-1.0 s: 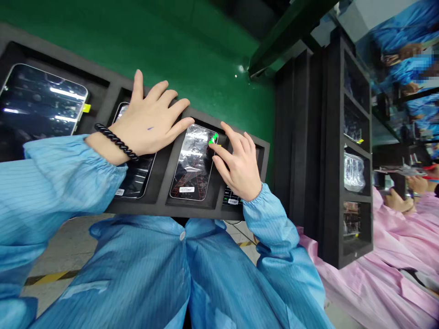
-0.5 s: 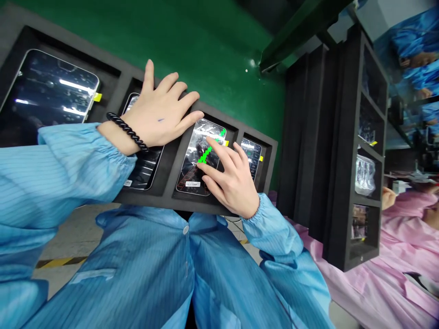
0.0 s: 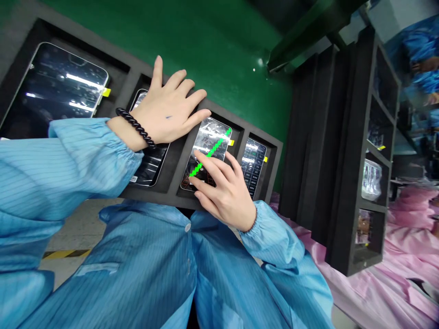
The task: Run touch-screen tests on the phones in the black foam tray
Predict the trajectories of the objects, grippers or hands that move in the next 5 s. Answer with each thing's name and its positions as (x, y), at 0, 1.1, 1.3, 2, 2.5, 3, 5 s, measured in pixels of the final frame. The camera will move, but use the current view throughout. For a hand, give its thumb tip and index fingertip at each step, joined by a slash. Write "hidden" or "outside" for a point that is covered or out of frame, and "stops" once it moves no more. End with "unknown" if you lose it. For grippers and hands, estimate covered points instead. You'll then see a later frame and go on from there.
left hand: (209, 111)/(209, 96) (207, 99)/(210, 93) (207, 100)/(210, 95) (206, 101)/(202, 93) (207, 103)/(208, 98) (207, 101)/(200, 92) (221, 188)/(241, 181)
right hand: (197, 191)/(192, 182) (209, 134)/(204, 123) (208, 143)/(204, 133) (211, 174)/(207, 163) (215, 197)/(209, 185) (227, 200)/(218, 197) unknown

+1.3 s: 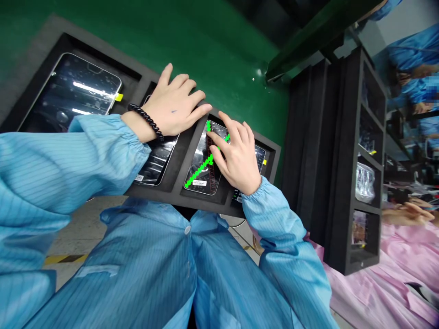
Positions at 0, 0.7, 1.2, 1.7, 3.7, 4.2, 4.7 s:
left hand: (210, 105)/(213, 101) (210, 107)/(205, 100) (210, 108)/(211, 104) (210, 106)/(203, 99) (222, 189)/(242, 182) (182, 186)/(199, 157) (189, 187)/(204, 153)
right hand: (211, 145)/(207, 136) (213, 175)/(209, 164) (217, 197)/(211, 185) (229, 199)/(220, 197) unknown

